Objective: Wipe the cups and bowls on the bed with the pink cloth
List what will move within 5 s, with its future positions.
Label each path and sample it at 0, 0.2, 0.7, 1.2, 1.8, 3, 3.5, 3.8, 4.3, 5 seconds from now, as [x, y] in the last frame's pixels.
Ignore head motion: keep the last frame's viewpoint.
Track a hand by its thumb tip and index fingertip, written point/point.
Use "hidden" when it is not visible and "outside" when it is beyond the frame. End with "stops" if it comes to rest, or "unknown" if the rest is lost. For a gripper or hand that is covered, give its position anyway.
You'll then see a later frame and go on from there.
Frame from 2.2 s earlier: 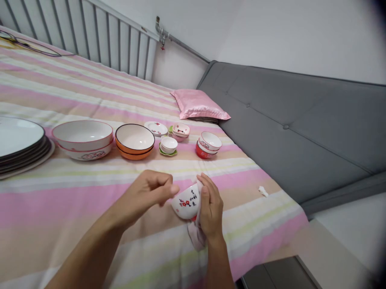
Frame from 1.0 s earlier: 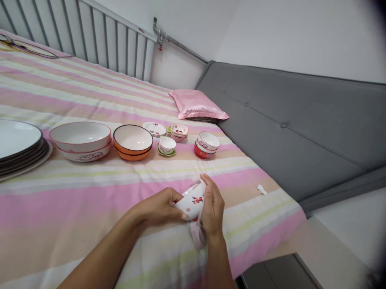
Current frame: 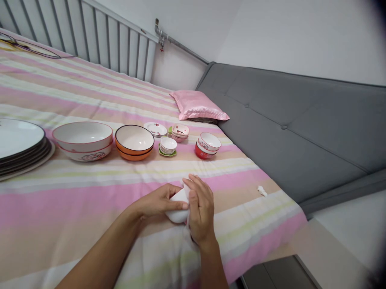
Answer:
white bowl with red foot and floral print: [180, 205] [183, 204] [187, 202] [178, 202] [179, 202] [182, 200] [173, 207] [186, 201] [194, 202] [175, 201]
pink cloth: [189, 223] [193, 230] [195, 230] [187, 221] [192, 229] [190, 225] [181, 185] [192, 231] [200, 229] [188, 174]
left hand: [190, 208]/[189, 210] [190, 209]/[190, 211] [190, 210]/[191, 212] [186, 204]/[186, 207] [189, 203]/[189, 206] [187, 206]/[187, 209] [187, 199]/[182, 201] [186, 217]/[189, 207] [186, 223]/[186, 219] [188, 199]/[186, 200]
right hand: [194, 192]/[183, 180] [203, 188]/[193, 177] [207, 184]/[197, 180] [190, 193]/[185, 176] [196, 190]/[187, 177] [200, 191]/[193, 175] [184, 194]/[178, 178] [206, 188]/[197, 176] [219, 185]/[208, 177] [183, 194]/[176, 179]

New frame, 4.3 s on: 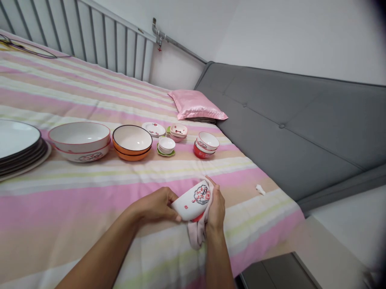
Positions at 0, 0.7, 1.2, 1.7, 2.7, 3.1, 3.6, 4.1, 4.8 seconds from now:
white bowl with red foot and floral print: [192, 201] [172, 200] [187, 198] [185, 198] [187, 197] [190, 199] [179, 199] [178, 197] [190, 197]
pink cloth: [198, 229] [186, 174] [193, 227] [192, 227] [192, 227] [195, 227] [189, 227] [185, 219] [193, 226]
left hand: [183, 223]/[184, 219] [186, 199]/[184, 199] [187, 204]/[186, 207] [186, 204]/[186, 207] [186, 208]/[188, 204] [176, 221]/[175, 218] [184, 196]/[180, 203] [183, 202]/[182, 199] [187, 201]/[185, 205]
right hand: [216, 184]/[206, 177] [181, 194]/[174, 179] [208, 184]/[199, 174] [206, 186]/[199, 173] [209, 185]/[201, 174] [214, 185]/[202, 179] [199, 189]/[192, 174] [193, 188]/[187, 173] [213, 186]/[205, 175]

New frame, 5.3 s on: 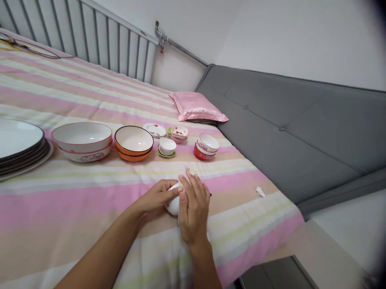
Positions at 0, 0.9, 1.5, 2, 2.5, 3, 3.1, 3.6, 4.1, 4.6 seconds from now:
white bowl with red foot and floral print: [174, 201] [182, 190] [174, 185] [174, 185] [174, 185] [175, 186] [175, 186] [179, 186] [184, 192] [188, 199]
pink cloth: [189, 173] [191, 228] [188, 223] [187, 224] [187, 223] [189, 205] [189, 203] [187, 216] [192, 228] [196, 228]
left hand: [187, 189]/[181, 197] [180, 177]/[184, 182] [169, 169]/[173, 168] [166, 168]/[171, 168] [167, 168]/[173, 167] [169, 170]/[175, 168] [170, 170]/[176, 168] [180, 174]/[184, 173] [188, 190]/[193, 187] [191, 211]/[197, 208]
right hand: [185, 192]/[181, 175] [204, 186]/[199, 176] [195, 188]/[193, 176] [195, 191]/[191, 186] [192, 194]/[190, 194] [189, 196]/[189, 191] [188, 195]/[189, 190] [190, 195]/[190, 195] [199, 194]/[198, 197] [205, 194]/[205, 199]

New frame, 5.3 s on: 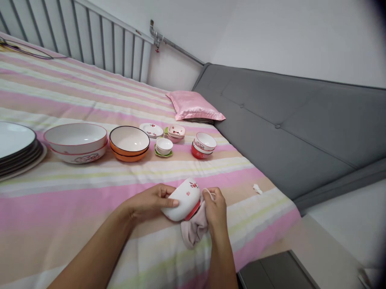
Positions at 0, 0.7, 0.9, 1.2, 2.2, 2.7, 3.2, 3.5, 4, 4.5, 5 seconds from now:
white bowl with red foot and floral print: [183, 201] [176, 190] [175, 189] [173, 187] [172, 185] [175, 186] [180, 191] [180, 191] [180, 190] [182, 193] [183, 193]
pink cloth: [195, 226] [189, 227] [189, 226] [190, 225] [188, 222] [184, 220] [186, 223] [188, 223] stops
left hand: [182, 204]/[189, 205] [174, 177]/[178, 177] [172, 174]/[175, 175] [169, 173]/[172, 171] [167, 172]/[171, 169] [173, 175]/[178, 173] [181, 182]/[187, 180] [182, 183]/[188, 181] [181, 181]/[186, 179] [185, 187]/[191, 188] [188, 188]/[191, 191]
right hand: [206, 189]/[205, 193] [194, 192]/[188, 188] [196, 190]/[189, 184] [198, 189]/[192, 184] [190, 194]/[194, 196] [185, 195]/[186, 195] [194, 197]/[190, 196] [195, 195]/[193, 194] [192, 198]/[192, 198] [197, 199]/[195, 199] [201, 198]/[198, 197]

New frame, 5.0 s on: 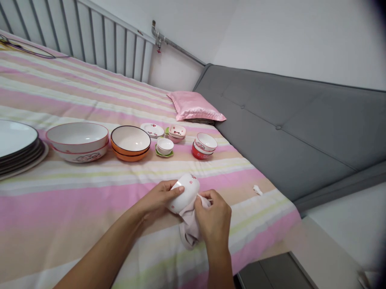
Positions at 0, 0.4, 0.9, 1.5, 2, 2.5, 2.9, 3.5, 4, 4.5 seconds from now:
white bowl with red foot and floral print: [184, 193] [181, 189] [184, 193] [184, 201] [179, 203] [191, 198] [192, 197] [172, 201] [180, 197] [178, 197]
pink cloth: [191, 223] [181, 224] [200, 221] [194, 220] [190, 224] [194, 226] [194, 226] [184, 178] [188, 225] [187, 225]
left hand: [189, 188]/[192, 192] [182, 179]/[187, 179] [185, 186]/[190, 188] [189, 204]/[186, 207] [190, 214]/[190, 207] [180, 218]/[188, 209] [186, 212]/[189, 210] [183, 189]/[182, 195] stops
right hand: [201, 199]/[199, 198] [187, 207]/[186, 208] [212, 198]/[211, 196] [198, 192]/[195, 190] [187, 194]/[181, 188] [212, 186]/[207, 174] [214, 188]/[209, 175] [183, 194]/[176, 178] [202, 186]/[195, 175] [197, 190]/[191, 175]

